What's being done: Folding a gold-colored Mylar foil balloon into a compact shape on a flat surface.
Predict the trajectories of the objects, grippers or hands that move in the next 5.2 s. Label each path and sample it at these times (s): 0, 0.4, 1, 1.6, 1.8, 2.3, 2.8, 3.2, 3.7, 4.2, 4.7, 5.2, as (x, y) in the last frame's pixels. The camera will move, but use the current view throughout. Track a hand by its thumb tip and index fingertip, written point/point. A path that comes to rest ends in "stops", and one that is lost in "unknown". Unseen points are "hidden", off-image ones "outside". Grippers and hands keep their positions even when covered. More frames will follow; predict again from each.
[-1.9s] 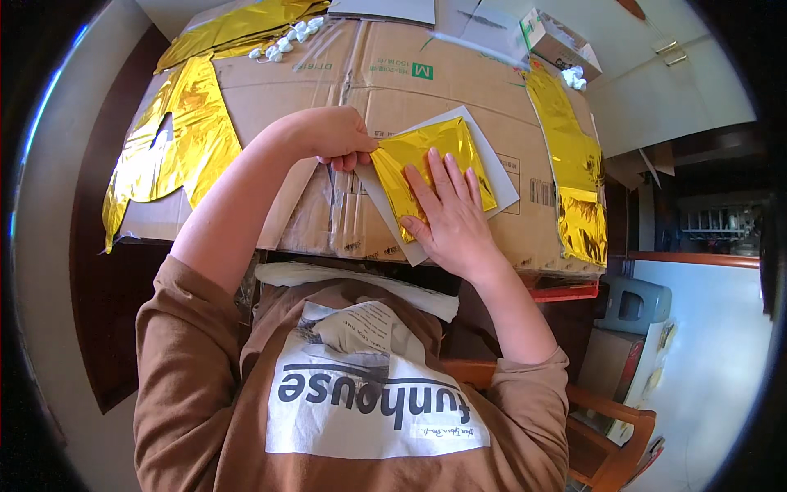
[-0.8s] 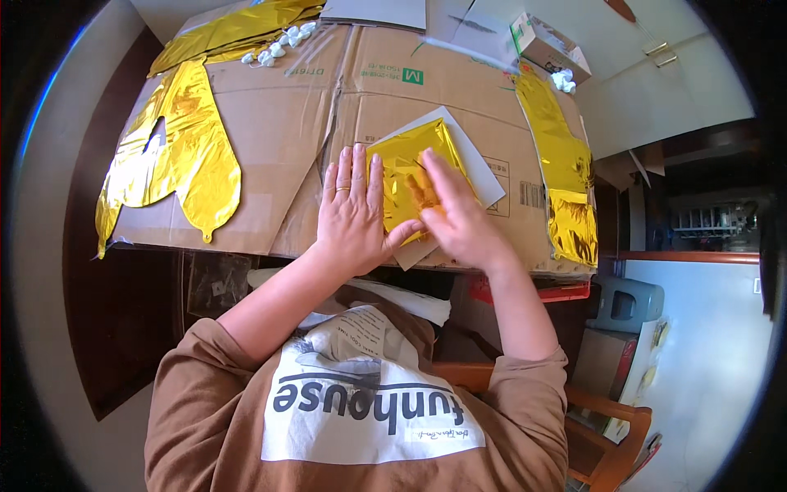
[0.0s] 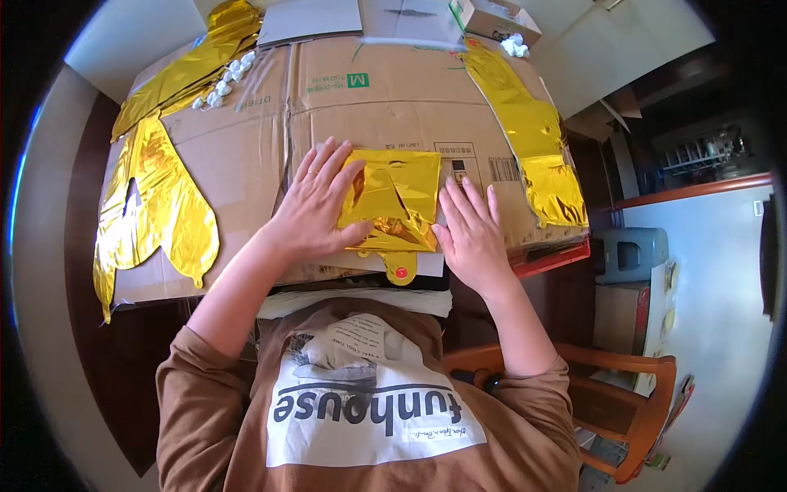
right hand: (439, 226)/(444, 191) (457, 207)/(451, 182) (450, 176)/(438, 162) (447, 172)/(442, 165) (445, 173)/(444, 168) (446, 179)/(445, 172) (443, 175)/(440, 179) (441, 174)/(441, 189) (452, 180)/(460, 181) (448, 171)/(448, 168) stops

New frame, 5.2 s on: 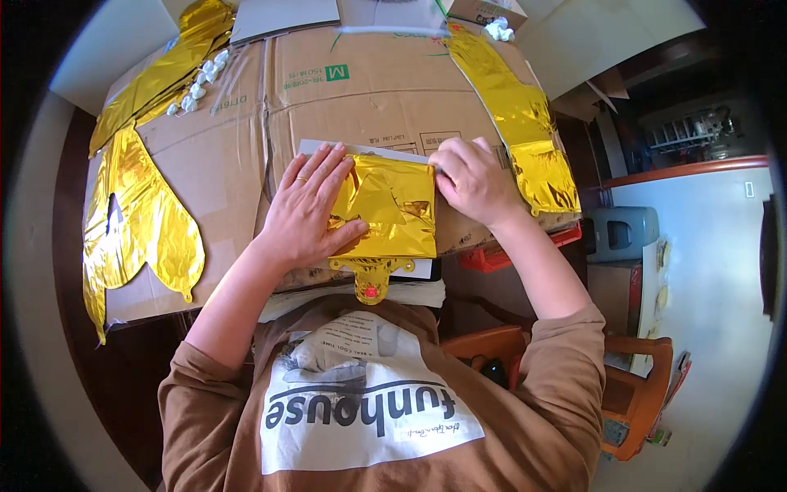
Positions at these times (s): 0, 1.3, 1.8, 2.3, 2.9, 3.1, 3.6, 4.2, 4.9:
folded gold foil balloon: (382, 205) (381, 204) (380, 209) (379, 208) (368, 200) (357, 200) (373, 214) stops
white cardboard sheet: (365, 207) (366, 208) (369, 210) (365, 211) (362, 212) (353, 216) (375, 220) stops
left hand: (360, 222)/(344, 156) (366, 231)/(346, 158) (365, 233)/(348, 156) (363, 232)/(349, 154) (357, 177)/(338, 129) (335, 161)/(321, 133) (348, 209)/(358, 159) (355, 218)/(358, 163) (356, 207)/(353, 158)
right hand: (436, 169)/(439, 165) (419, 206)/(430, 157) (397, 234)/(423, 175) (396, 220)/(413, 160) (386, 210)/(417, 156) (382, 212)/(410, 157) (442, 201)/(448, 163) (446, 199)/(441, 181) (430, 173)/(429, 165)

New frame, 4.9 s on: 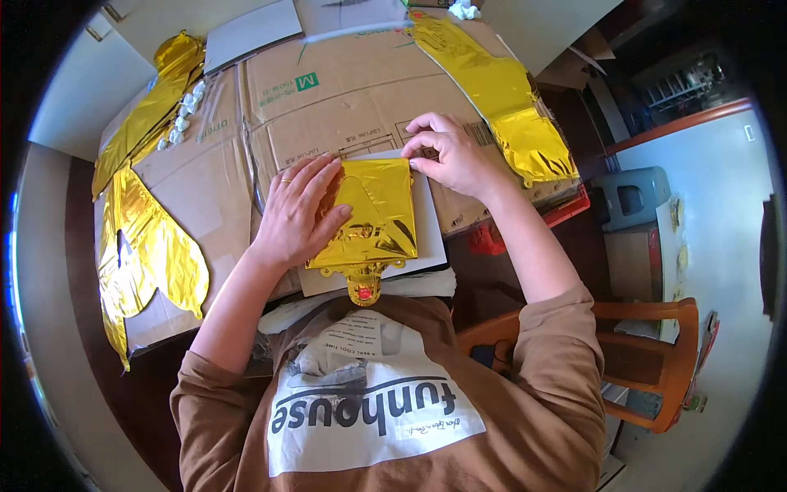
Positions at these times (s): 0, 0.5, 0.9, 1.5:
folded gold foil balloon: (360, 213) (362, 215) (364, 220) (355, 229)
left hand: (344, 206)/(333, 159) (333, 178)/(335, 150) (386, 175)/(382, 150) (377, 181)/(372, 169)
right hand: (414, 162)/(411, 154) (427, 163)/(432, 159) (418, 259)/(423, 272) (403, 260)/(401, 266)

